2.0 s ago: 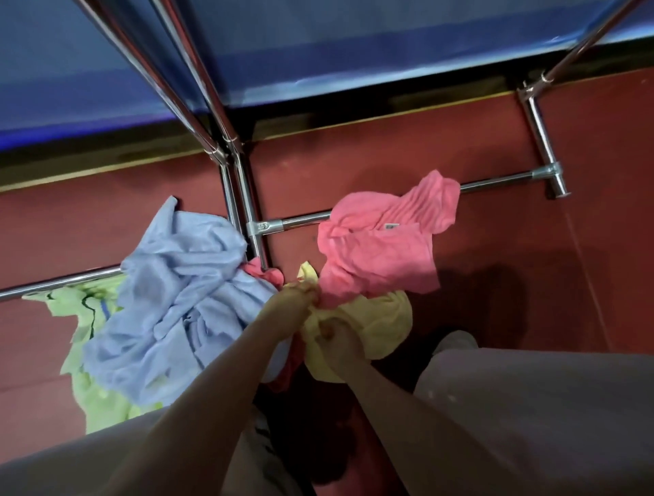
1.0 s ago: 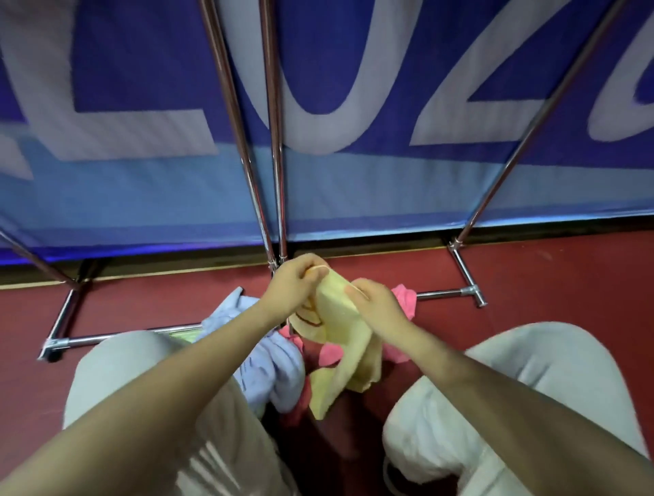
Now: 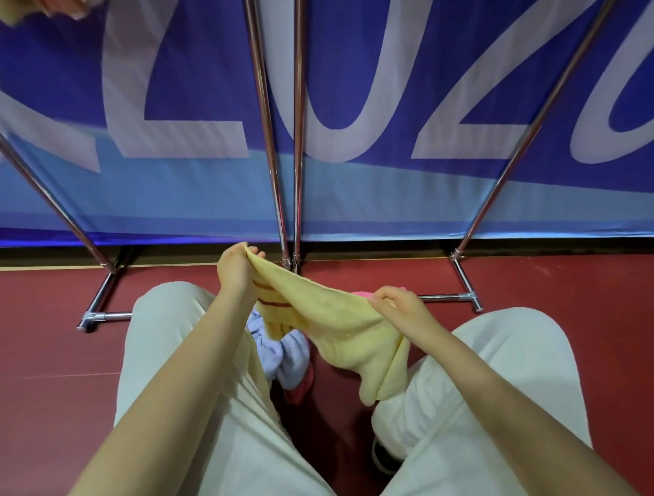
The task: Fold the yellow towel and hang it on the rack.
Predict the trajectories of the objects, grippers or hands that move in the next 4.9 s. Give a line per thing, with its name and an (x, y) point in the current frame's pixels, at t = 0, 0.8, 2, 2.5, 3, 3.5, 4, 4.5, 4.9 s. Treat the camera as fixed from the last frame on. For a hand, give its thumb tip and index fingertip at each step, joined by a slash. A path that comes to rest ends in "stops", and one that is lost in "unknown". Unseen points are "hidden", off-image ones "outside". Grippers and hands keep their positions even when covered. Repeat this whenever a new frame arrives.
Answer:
yellow towel with red and orange stripes: (335, 322) (352, 315) (332, 302) (344, 311) (348, 346) (327, 316) (343, 323) (345, 307) (345, 306)
left hand: (248, 248)/(251, 242) (357, 260)/(362, 278) (260, 244)/(271, 243) (274, 248)/(282, 256) (310, 244)/(314, 259) (326, 254)/(314, 275) (329, 300)/(320, 307) (301, 279)/(285, 284) (291, 285)/(284, 291)
right hand: (369, 298)/(371, 311) (368, 256)/(364, 257) (380, 298)/(386, 311) (424, 268)/(419, 275) (322, 307)/(323, 301) (353, 269)/(347, 278) (381, 283)/(379, 296) (405, 267)/(401, 280) (411, 263)/(407, 280)

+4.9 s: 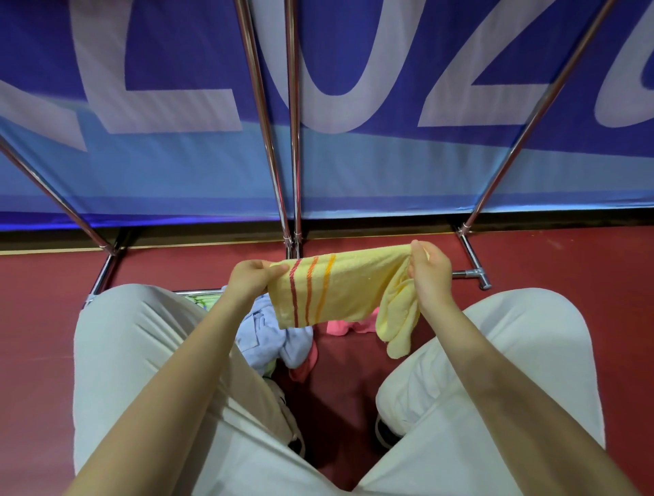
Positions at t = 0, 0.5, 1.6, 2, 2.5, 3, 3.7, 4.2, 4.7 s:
yellow towel with red and orange stripes: (345, 288) (339, 296) (347, 327) (338, 294) (353, 271) (365, 294) (366, 284) (366, 291) (360, 288)
left hand: (288, 268)/(282, 274) (290, 244)/(298, 246) (311, 256)/(317, 268) (337, 234)/(350, 235) (346, 230)/(360, 234) (351, 235)/(362, 240) (354, 233)/(370, 233) (355, 238)/(372, 236) (350, 236)/(363, 240)
right hand: (416, 242)/(412, 261) (410, 247)/(402, 263) (377, 258)/(373, 264) (356, 243)/(352, 242) (364, 236)/(363, 233) (366, 233)/(364, 228) (373, 228)/(368, 225) (370, 233)/(362, 231) (358, 238)/(356, 238)

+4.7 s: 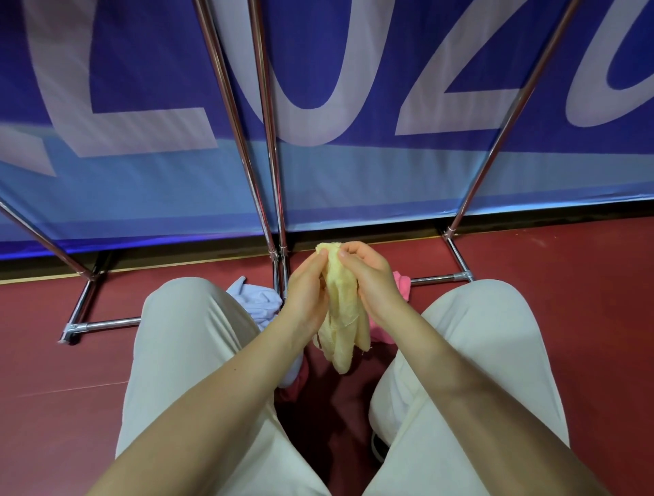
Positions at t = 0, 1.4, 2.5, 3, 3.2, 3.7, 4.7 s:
yellow towel with red and orange stripes: (342, 307) (276, 309) (309, 287) (314, 301) (318, 306) (324, 293) (323, 304)
left hand: (329, 254)/(342, 258) (199, 240)/(211, 243) (208, 251)/(216, 249) (231, 250)/(241, 254) (242, 259)/(252, 261) (220, 252)/(232, 255) (255, 250)/(265, 254)
right hand: (337, 255)/(335, 255) (346, 308)/(357, 290) (387, 254)/(389, 252) (393, 251)/(395, 251) (387, 257)/(388, 257) (401, 249)/(411, 259) (389, 252)/(386, 260)

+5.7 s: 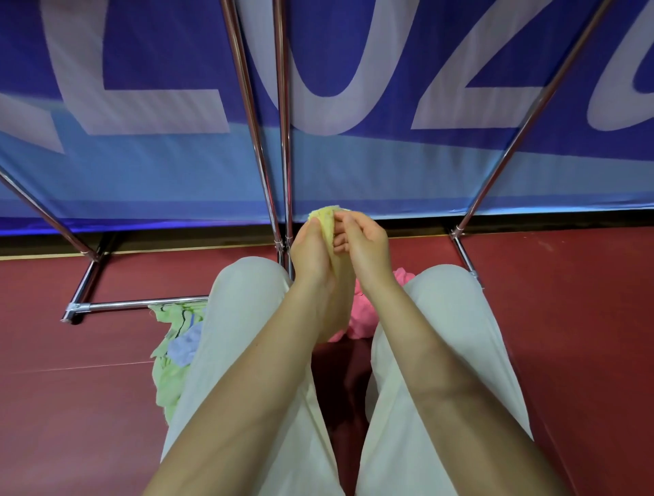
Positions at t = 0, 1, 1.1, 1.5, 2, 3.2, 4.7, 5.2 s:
yellow towel with red and orange stripes: (337, 276) (349, 292) (354, 291) (354, 287) (341, 266) (369, 273) (344, 290) (356, 292)
left hand: (322, 226)/(341, 219) (344, 220)/(361, 230) (358, 220)/(372, 229) (345, 221)/(358, 229) (312, 207)/(327, 216) (340, 226)/(349, 236) (336, 224)/(345, 235) (341, 225)/(352, 235)
right hand: (345, 220)/(331, 217) (361, 226)/(361, 224) (367, 223)/(368, 222) (361, 227)/(358, 222) (375, 253)/(387, 262) (400, 239)/(398, 246) (344, 232)/(357, 231) (376, 216)/(364, 237)

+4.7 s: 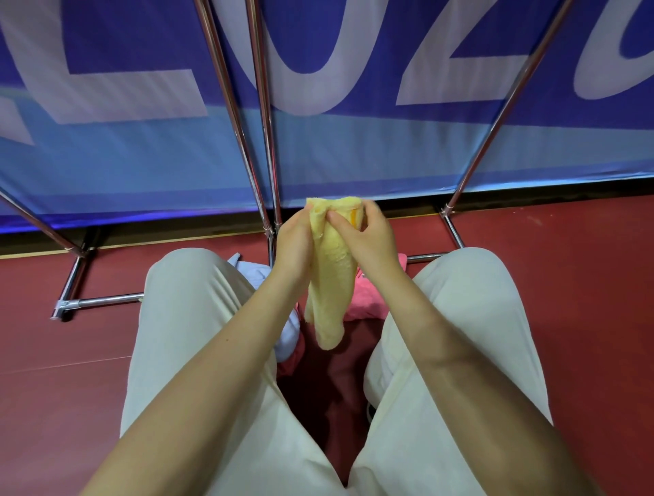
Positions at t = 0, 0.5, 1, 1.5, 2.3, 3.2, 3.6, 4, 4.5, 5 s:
yellow towel with red and orange stripes: (331, 271) (342, 272) (298, 244) (252, 257) (174, 117) outside outside outside outside outside
left hand: (320, 205)/(328, 215) (324, 205)/(335, 215) (274, 177)/(285, 184) (184, 192)/(209, 188) outside outside outside outside outside outside
right hand: (327, 213)/(342, 211) (359, 194)/(349, 216) (290, 243)/(295, 235) (268, 312)/(281, 304) (206, 181)/(204, 170) outside outside outside outside outside

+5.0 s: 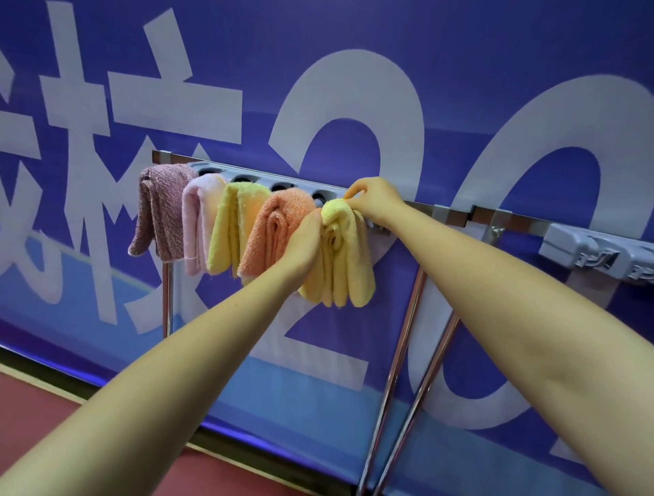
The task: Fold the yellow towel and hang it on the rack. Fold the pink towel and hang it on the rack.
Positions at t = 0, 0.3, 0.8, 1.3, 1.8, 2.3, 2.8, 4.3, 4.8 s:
yellow towel with red and orange stripes: (340, 254) (343, 258) (326, 265) stops
left hand: (330, 210)/(345, 214) (326, 215)/(344, 225) (329, 223)/(332, 223) (418, 428)/(440, 448) outside outside outside outside outside
right hand: (340, 200)/(343, 203) (348, 199)/(352, 220) (405, 235)/(385, 232) outside outside outside outside outside outside

